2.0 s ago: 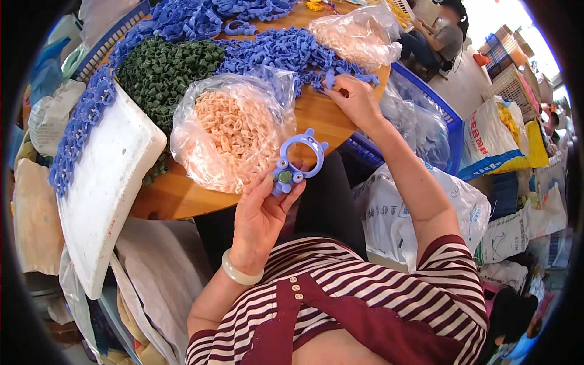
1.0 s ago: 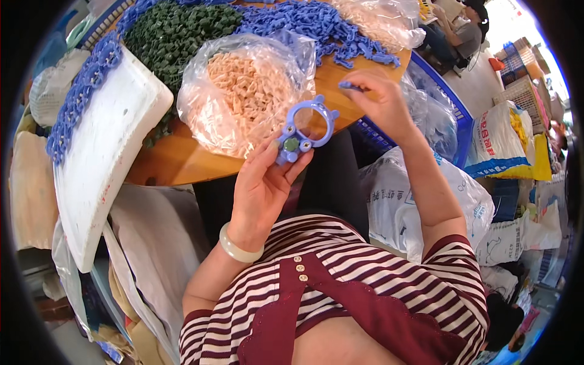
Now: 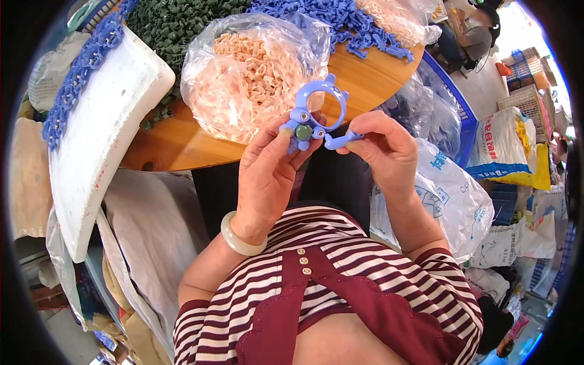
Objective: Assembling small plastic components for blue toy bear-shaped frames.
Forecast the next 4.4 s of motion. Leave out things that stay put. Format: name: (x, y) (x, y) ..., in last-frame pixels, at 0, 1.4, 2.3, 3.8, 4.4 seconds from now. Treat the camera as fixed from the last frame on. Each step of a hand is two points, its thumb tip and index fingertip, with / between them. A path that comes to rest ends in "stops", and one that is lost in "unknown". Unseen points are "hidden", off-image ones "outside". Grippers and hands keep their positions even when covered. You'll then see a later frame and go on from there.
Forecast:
blue bear-shaped frame: (315, 114) (301, 111) (304, 114) (309, 118) (306, 121)
small blue toy arm: (341, 141) (320, 127) (323, 129) (330, 140) (330, 141)
small blue toy arm: hidden hidden (356, 75) (320, 120) (321, 118)
left hand: (282, 130)/(299, 112) (271, 130)/(284, 109) (273, 130)/(287, 111) (280, 141)/(291, 117) (288, 141)/(298, 120)
right hand: (348, 146)/(352, 129) (345, 121)/(347, 100) (362, 74)/(355, 56) (331, 114)/(326, 93) (324, 121)/(321, 101)

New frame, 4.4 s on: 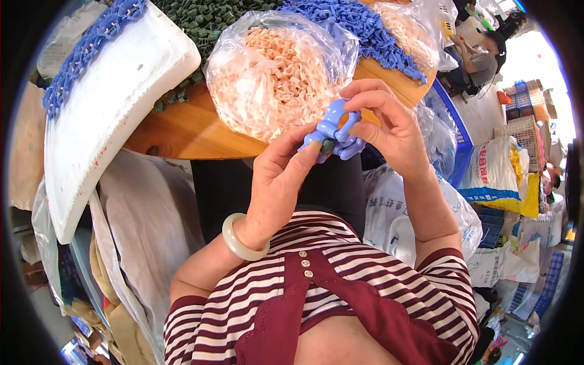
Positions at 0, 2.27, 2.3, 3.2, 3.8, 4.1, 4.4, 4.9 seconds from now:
blue bear-shaped frame: (331, 128) (308, 86) (300, 79) (40, 123) (46, 119) (47, 114) (47, 120) (49, 110)
small blue toy arm: (351, 150) (327, 112) (319, 105) hidden hidden hidden hidden hidden
left hand: (311, 144)/(321, 125) (273, 111)/(283, 87) (259, 102)/(271, 79) (40, 129)/(38, 125) (49, 129)/(46, 121) (53, 122)/(50, 114) (46, 125)/(43, 118) (48, 99)/(51, 94)
right hand: (349, 131)/(349, 111) (325, 112)/(314, 56) (329, 91)/(316, 39) (350, 46)/(344, 34) (342, 47)/(337, 39) (347, 51)/(342, 44) (350, 42)/(344, 35) outside

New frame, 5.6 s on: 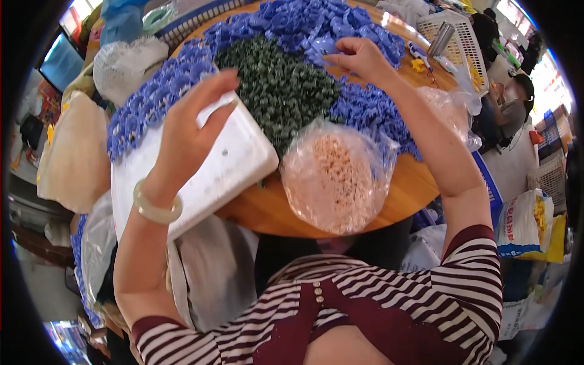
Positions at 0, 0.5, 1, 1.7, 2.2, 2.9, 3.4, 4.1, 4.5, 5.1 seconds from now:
blue bear-shaped frame: (321, 51) (262, 177) (226, 232) (275, 231) (297, 229) (305, 227) (303, 229) (302, 231) (312, 235) (324, 234)
small dark green insert: hidden hidden hidden (299, 219) (316, 230) (306, 245) (304, 247) (302, 252) (312, 253) (321, 251)
left hand: (229, 107)/(230, 78) (273, 194)/(245, 148) (196, 236)/(227, 214) (242, 223)/(278, 214) (268, 217)/(305, 215) (278, 219)/(308, 213) (278, 221)/(307, 214) (273, 222)/(303, 216) (281, 226)/(311, 217) (298, 220)/(332, 217)
right hand: (328, 62)/(334, 61) (273, 166)/(266, 171) (278, 195)/(267, 183) (304, 223)/(296, 213) (324, 235)/(318, 224) (318, 253)/(314, 246) (319, 261)/(315, 247) (316, 265)/(306, 254) (378, 176)/(375, 168) (352, 172)/(347, 167)

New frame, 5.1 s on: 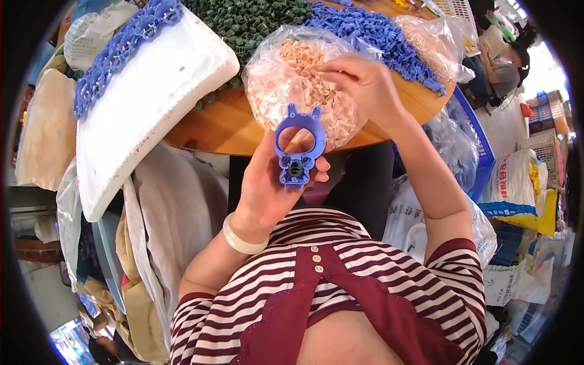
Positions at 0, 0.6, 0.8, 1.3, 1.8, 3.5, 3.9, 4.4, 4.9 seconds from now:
blue bear-shaped frame: (298, 147) (310, 153) (310, 156) (309, 157) (308, 156) (309, 148) (313, 153) (321, 160) (322, 161)
small dark green insert: (296, 169) (307, 176) (307, 176) (305, 178) hidden hidden (307, 175) (316, 181) (314, 180)
small cream plastic peg: (318, 73) (301, 164) (303, 160) (300, 165) (298, 171) hidden (299, 164) (307, 171) hidden
left hand: (264, 130)/(306, 124) (279, 129)/(324, 139) (281, 130)/(327, 146) (283, 133)/(324, 144) (280, 134)/(319, 137) (279, 134)/(315, 129) (274, 132)/(324, 132) (290, 142)/(327, 145) (313, 154)/(327, 146)
right hand: (328, 78)/(323, 73) (323, 161)/(310, 156) (315, 157)/(308, 149) (315, 168)/(310, 161) (315, 180)/(311, 168) (311, 168)/(307, 161) (339, 133)/(340, 110) (336, 132)/(331, 121) (341, 138)/(339, 127)

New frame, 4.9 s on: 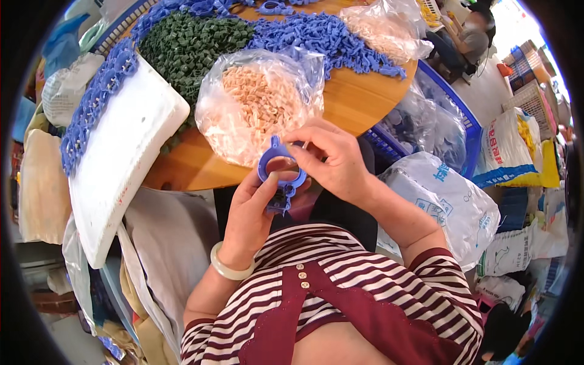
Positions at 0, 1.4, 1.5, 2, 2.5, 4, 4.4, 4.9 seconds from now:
blue bear-shaped frame: (281, 176) (314, 153) (311, 151) (313, 156) (312, 163) stops
small dark green insert: (279, 196) (319, 172) (316, 172) (319, 176) (317, 183) stops
small cream plastic peg: hidden (308, 169) (304, 168) (308, 173) (306, 181) stops
small cream plastic peg: hidden hidden hidden (364, 117) (334, 150) (338, 166) stops
left hand: (272, 171)/(286, 160) (280, 125)/(324, 129) (280, 122)/(325, 127) (278, 128)/(325, 132) (278, 136)/(322, 137) (284, 138)/(320, 142) (280, 137)/(319, 140) (278, 139)/(319, 140)
right hand: (295, 149)/(289, 140) (394, 25)/(395, 20) (399, 22)/(396, 18) (378, 109)/(368, 100) (345, 148)/(336, 142) (345, 167)/(338, 157) (357, 165)/(347, 154) (350, 169)/(351, 167)

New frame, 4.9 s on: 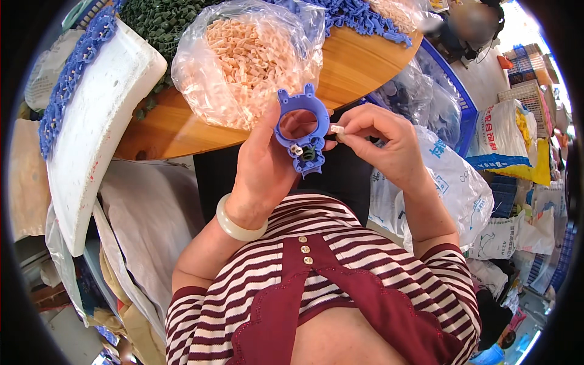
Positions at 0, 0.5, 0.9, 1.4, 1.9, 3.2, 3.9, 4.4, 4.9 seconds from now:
small cream plastic peg: (337, 130) (338, 129) (333, 126) (334, 134) (332, 131) (331, 131) (325, 139) (312, 138) (306, 139)
left hand: (265, 99)/(313, 101) (265, 102)/(314, 102) (259, 99)/(310, 100) (254, 98)/(308, 99) (256, 96)/(311, 102) (252, 103)/(306, 102) (256, 104)/(306, 101) (266, 109)/(301, 104) (269, 115)/(294, 95)
right hand: (347, 136)/(349, 133) (341, 131)/(343, 128) (338, 132)/(338, 122) (331, 141)/(333, 126) (334, 138)/(338, 126) (341, 133)/(343, 125) (336, 139)/(339, 119) (322, 139)/(322, 116) (309, 145)/(310, 124)

